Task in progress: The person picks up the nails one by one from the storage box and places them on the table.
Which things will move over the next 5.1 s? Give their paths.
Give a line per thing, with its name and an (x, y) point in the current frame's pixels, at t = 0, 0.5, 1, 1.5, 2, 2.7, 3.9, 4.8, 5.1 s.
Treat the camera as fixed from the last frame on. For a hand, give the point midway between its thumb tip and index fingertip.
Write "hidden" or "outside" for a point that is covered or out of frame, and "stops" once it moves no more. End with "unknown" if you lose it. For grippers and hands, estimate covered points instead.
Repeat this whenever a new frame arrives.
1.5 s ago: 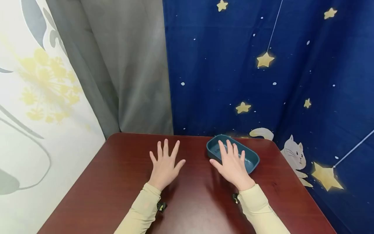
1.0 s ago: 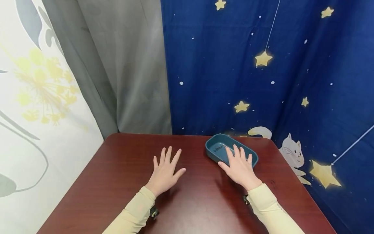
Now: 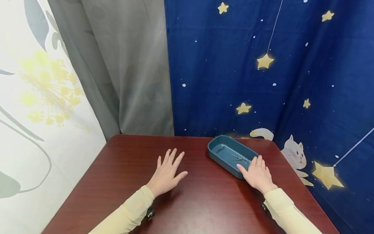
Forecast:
teal plastic storage box: (234, 156) (231, 157) (225, 159) (220, 161) (210, 163) (200, 167) (193, 172) stops

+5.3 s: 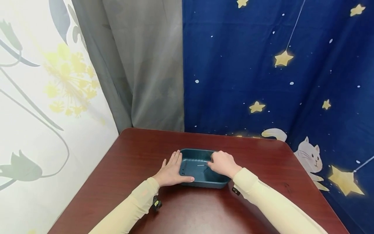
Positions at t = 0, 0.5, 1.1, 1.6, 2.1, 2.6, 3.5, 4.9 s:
thin silver nail: (202, 166) (202, 166) (202, 165) (204, 167) (208, 167) (206, 167) hidden (235, 158)
right hand: (208, 165) (202, 166) (204, 167) (206, 169) (210, 166) (210, 165) (212, 165) (238, 163)

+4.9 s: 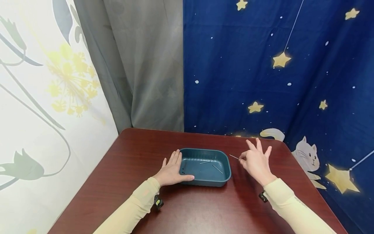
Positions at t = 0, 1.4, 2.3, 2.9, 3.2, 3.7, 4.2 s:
thin silver nail: (235, 157) (246, 174) stops
right hand: (237, 162) (248, 177) (237, 154) (205, 146) (197, 155) (193, 162) (197, 163)

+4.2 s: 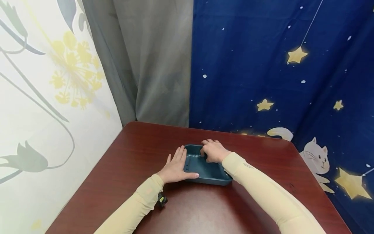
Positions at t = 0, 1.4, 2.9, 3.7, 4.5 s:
thin silver nail: hidden (209, 158) (216, 147) (238, 145) (252, 157)
right hand: (201, 160) (207, 160) (218, 151) (241, 150) (255, 162)

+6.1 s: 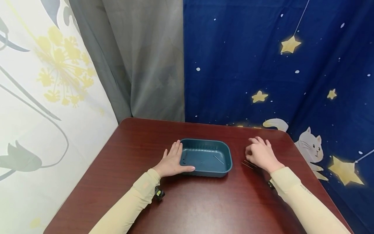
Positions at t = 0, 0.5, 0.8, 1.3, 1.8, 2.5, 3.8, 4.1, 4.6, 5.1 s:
thin silver nail: (219, 159) (219, 159) (219, 159) hidden hidden hidden (223, 143) (227, 143) (234, 142) (240, 146)
right hand: (245, 157) (217, 154) (215, 155) (212, 155) (215, 152) (218, 155) (226, 148) (230, 146) (237, 147) (243, 151)

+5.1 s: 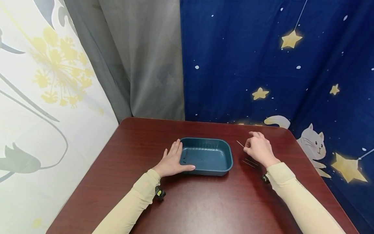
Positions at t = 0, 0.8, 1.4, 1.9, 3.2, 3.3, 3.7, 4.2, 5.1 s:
thin silver nail: (241, 144) (245, 151) (249, 155) (252, 160) stops
thin silver nail: (186, 157) (186, 157) (186, 157) (186, 157) hidden hidden hidden (187, 154) (186, 146)
right hand: (244, 150) (247, 155) (253, 160) (256, 163) (222, 150) stops

